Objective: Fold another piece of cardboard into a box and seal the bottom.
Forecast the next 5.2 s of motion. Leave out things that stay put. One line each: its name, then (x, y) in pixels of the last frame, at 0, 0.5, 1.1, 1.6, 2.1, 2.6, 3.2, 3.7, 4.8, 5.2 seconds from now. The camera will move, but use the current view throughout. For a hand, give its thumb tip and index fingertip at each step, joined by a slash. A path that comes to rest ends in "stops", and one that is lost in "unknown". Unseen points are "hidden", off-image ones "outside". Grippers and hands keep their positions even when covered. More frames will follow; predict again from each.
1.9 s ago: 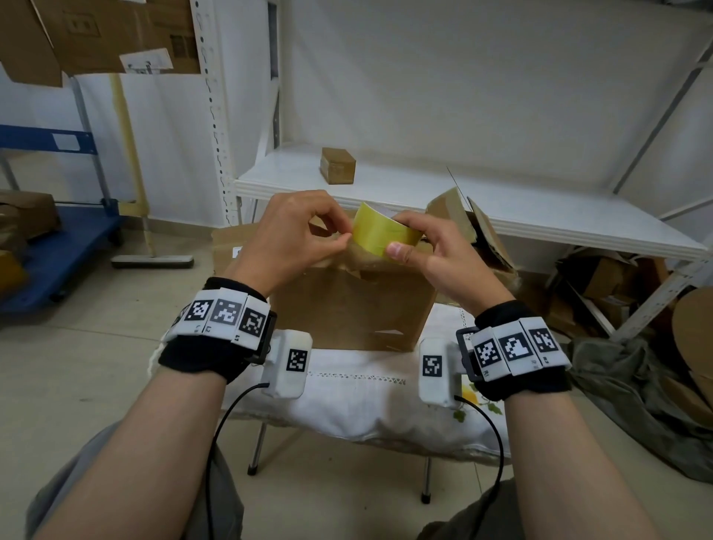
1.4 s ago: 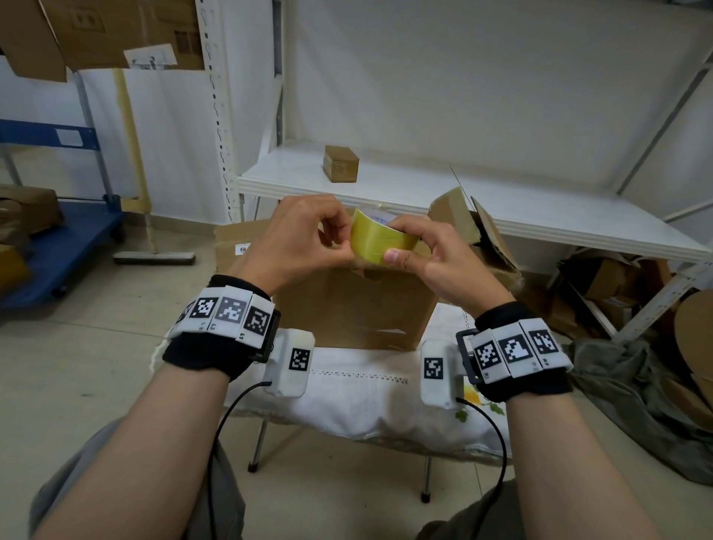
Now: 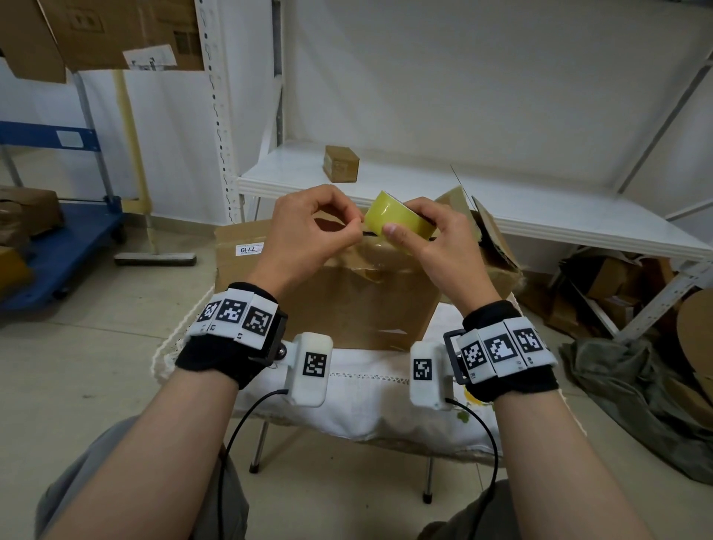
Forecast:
yellow tape roll: (397, 217) (390, 222) (391, 212) (390, 222) (395, 223) (374, 240) (391, 217) (376, 217) (399, 205) (402, 203)
left hand: (357, 223)/(355, 221) (359, 220)/(343, 216) (352, 208)/(335, 206) (362, 220)/(323, 196) (361, 221)/(333, 204) (342, 218)/(326, 200) (331, 209)/(320, 194) (354, 231)/(326, 201) (390, 221)/(371, 190) (395, 234)/(380, 192)
right hand: (386, 222)/(392, 217) (382, 237)/(394, 241) (383, 225)/(390, 226) (371, 228)/(387, 222) (368, 231)/(387, 228) (371, 261)/(389, 257) (387, 228)/(411, 228) (376, 225)/(397, 234) (391, 212)/(385, 212) (383, 215)/(378, 205)

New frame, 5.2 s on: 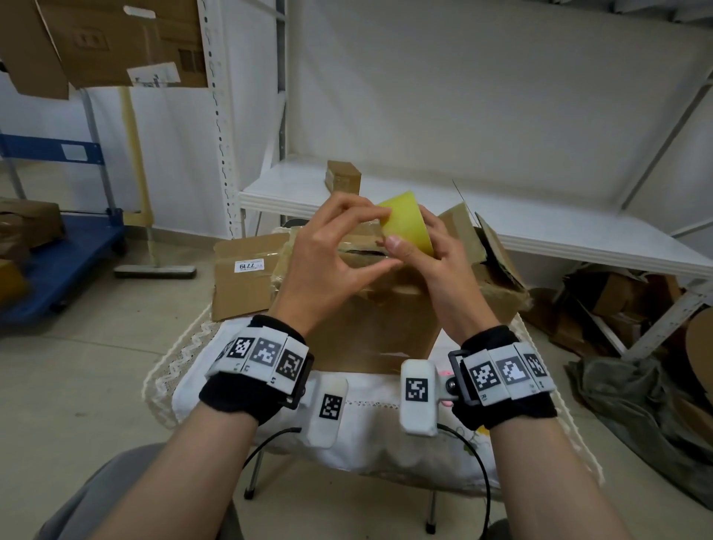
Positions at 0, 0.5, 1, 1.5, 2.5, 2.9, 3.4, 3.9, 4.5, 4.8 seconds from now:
yellow tape roll: (405, 225) (400, 230) (402, 232) (408, 234) (408, 234) (396, 245) (399, 242) (407, 242) (408, 253) (403, 252)
left hand: (398, 257)/(382, 212) (390, 254)/(375, 222) (389, 251)/(381, 224) (390, 243)/(387, 234) (385, 245)/(388, 238) (380, 235)/(379, 212) (385, 234)/(373, 208) (364, 235)/(367, 215) (373, 235)/(369, 232) (360, 238)/(362, 234)
right hand: (385, 237)/(381, 226) (386, 244)/(378, 225) (389, 239)/(384, 222) (396, 241)/(389, 226) (404, 235)/(387, 235) (392, 246)/(379, 238) (395, 245)/(386, 232) (416, 247)/(405, 247) (410, 237)/(395, 220) (407, 238)/(391, 220)

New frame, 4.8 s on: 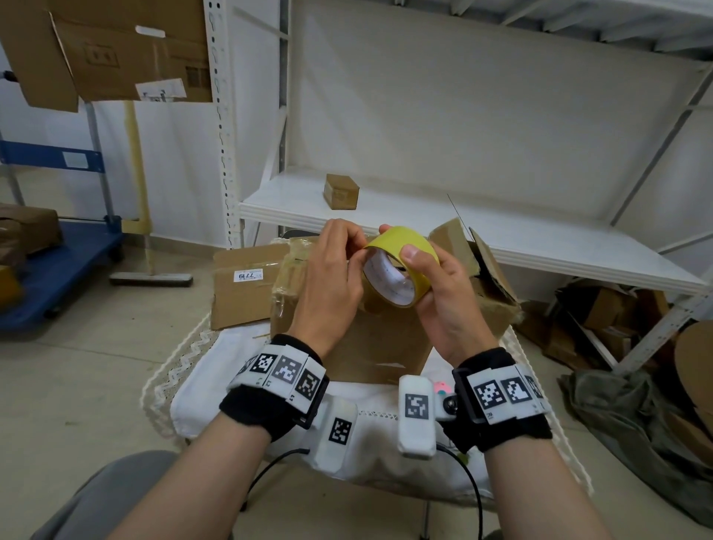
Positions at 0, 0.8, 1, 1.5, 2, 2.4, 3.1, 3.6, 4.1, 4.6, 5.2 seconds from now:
left hand: (359, 251)/(360, 247) (368, 240)/(362, 241) (359, 241)/(357, 242) (365, 239)/(361, 240) (359, 241)/(354, 245) (367, 239)/(361, 241) (368, 239)/(359, 244) (365, 242)/(360, 243) (367, 240)/(357, 236) (360, 239)/(355, 243) (358, 243)/(352, 244)

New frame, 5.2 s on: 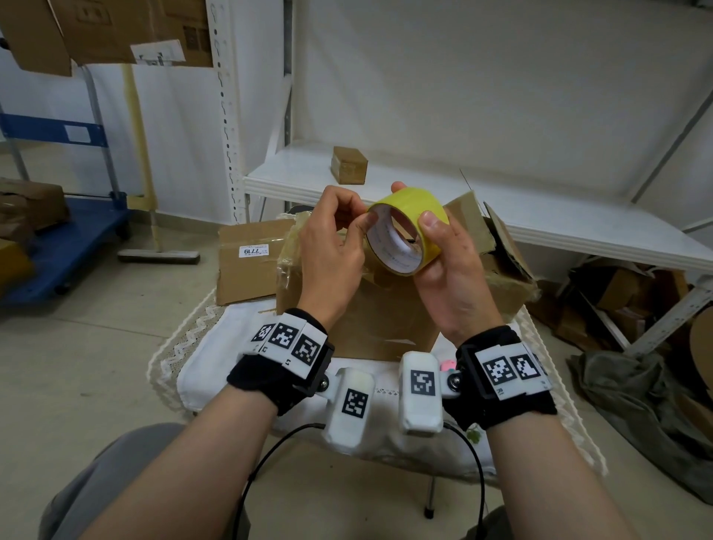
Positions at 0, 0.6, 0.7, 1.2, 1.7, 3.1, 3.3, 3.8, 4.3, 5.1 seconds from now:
yellow tape roll: (407, 230) (414, 227) (416, 226) (407, 227) (401, 221) (383, 226) (391, 225) (390, 230) (392, 228) (384, 228)
left hand: (368, 213)/(361, 213) (374, 210)/(372, 206) (377, 209)/(371, 206) (365, 209)/(363, 212) (360, 194)/(358, 205) (375, 250)/(361, 245) (367, 239)/(363, 232) (360, 245)/(358, 242) (369, 244)/(363, 235) (361, 237)/(358, 234)
right hand: (421, 217)/(406, 202) (427, 215)/(410, 194) (430, 214)/(413, 196) (424, 209)/(401, 198) (414, 227)/(410, 208) (383, 244)/(381, 235) (385, 242)/(388, 241) (379, 251)/(385, 252) (380, 246)/(387, 247) (376, 252)/(383, 250)

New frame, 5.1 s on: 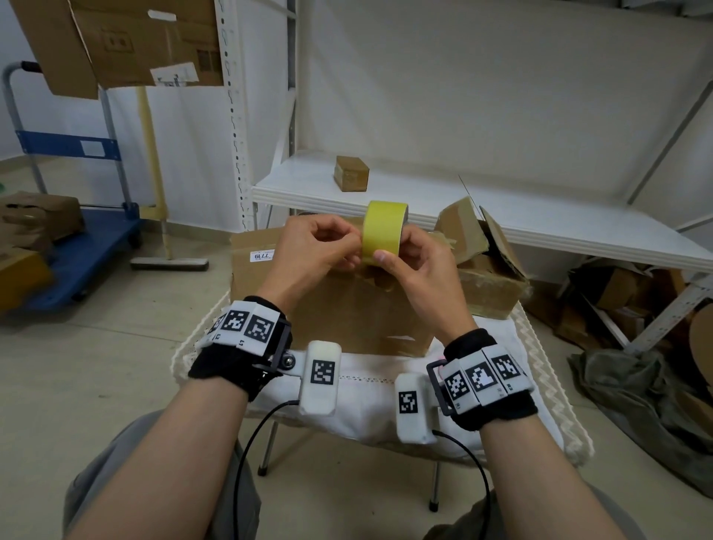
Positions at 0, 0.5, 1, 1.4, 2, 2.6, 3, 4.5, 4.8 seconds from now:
yellow tape roll: (384, 232) (376, 231) (377, 229) (384, 225) (379, 222) (382, 221) (382, 221) (383, 221) (394, 221)
left hand: (364, 240)/(361, 238) (367, 237)/(369, 230) (362, 232)/(369, 226) (363, 233)/(376, 219) (359, 231)/(372, 225) (365, 230)/(377, 229) (361, 235)/(375, 223) (361, 234)/(378, 219) (368, 224)/(369, 200)
right hand: (377, 253)/(383, 251) (375, 258)/(377, 252) (377, 253)/(378, 249) (381, 247)/(383, 239) (373, 246)/(378, 238) (378, 245)/(381, 240) (376, 247)/(382, 239) (380, 246)/(382, 239) (391, 234)/(391, 226)

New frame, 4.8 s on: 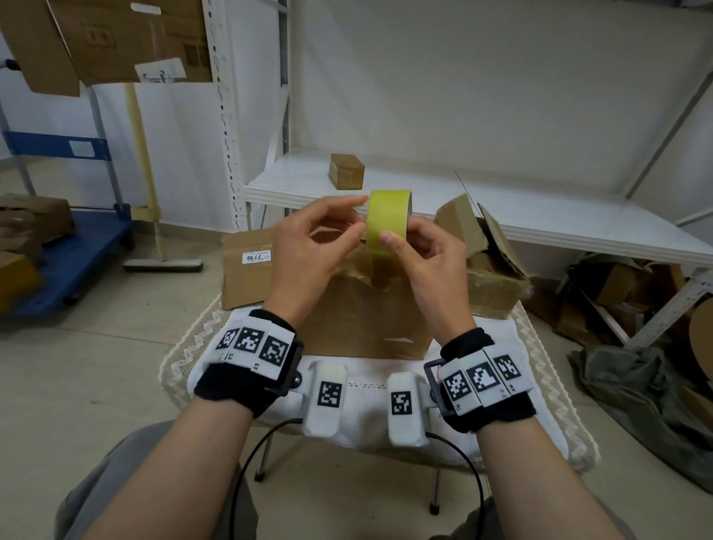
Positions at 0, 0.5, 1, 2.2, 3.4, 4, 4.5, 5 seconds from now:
yellow tape roll: (389, 220) (384, 228) (379, 230) (372, 218) (385, 242) (382, 213) (395, 208) (407, 208)
left hand: (361, 224)/(362, 199) (358, 235)/(355, 222) (348, 243)/(344, 239) (345, 213)/(332, 216) (356, 243)/(346, 215) (344, 209)/(343, 208) (329, 197)/(325, 198) (304, 201)/(302, 204)
right hand: (385, 235)/(386, 225) (376, 240)/(377, 231) (367, 245)/(369, 240) (371, 244)/(370, 235) (373, 244)/(397, 241) (377, 207)/(398, 221) (392, 176)/(396, 206) (390, 174)/(416, 196)

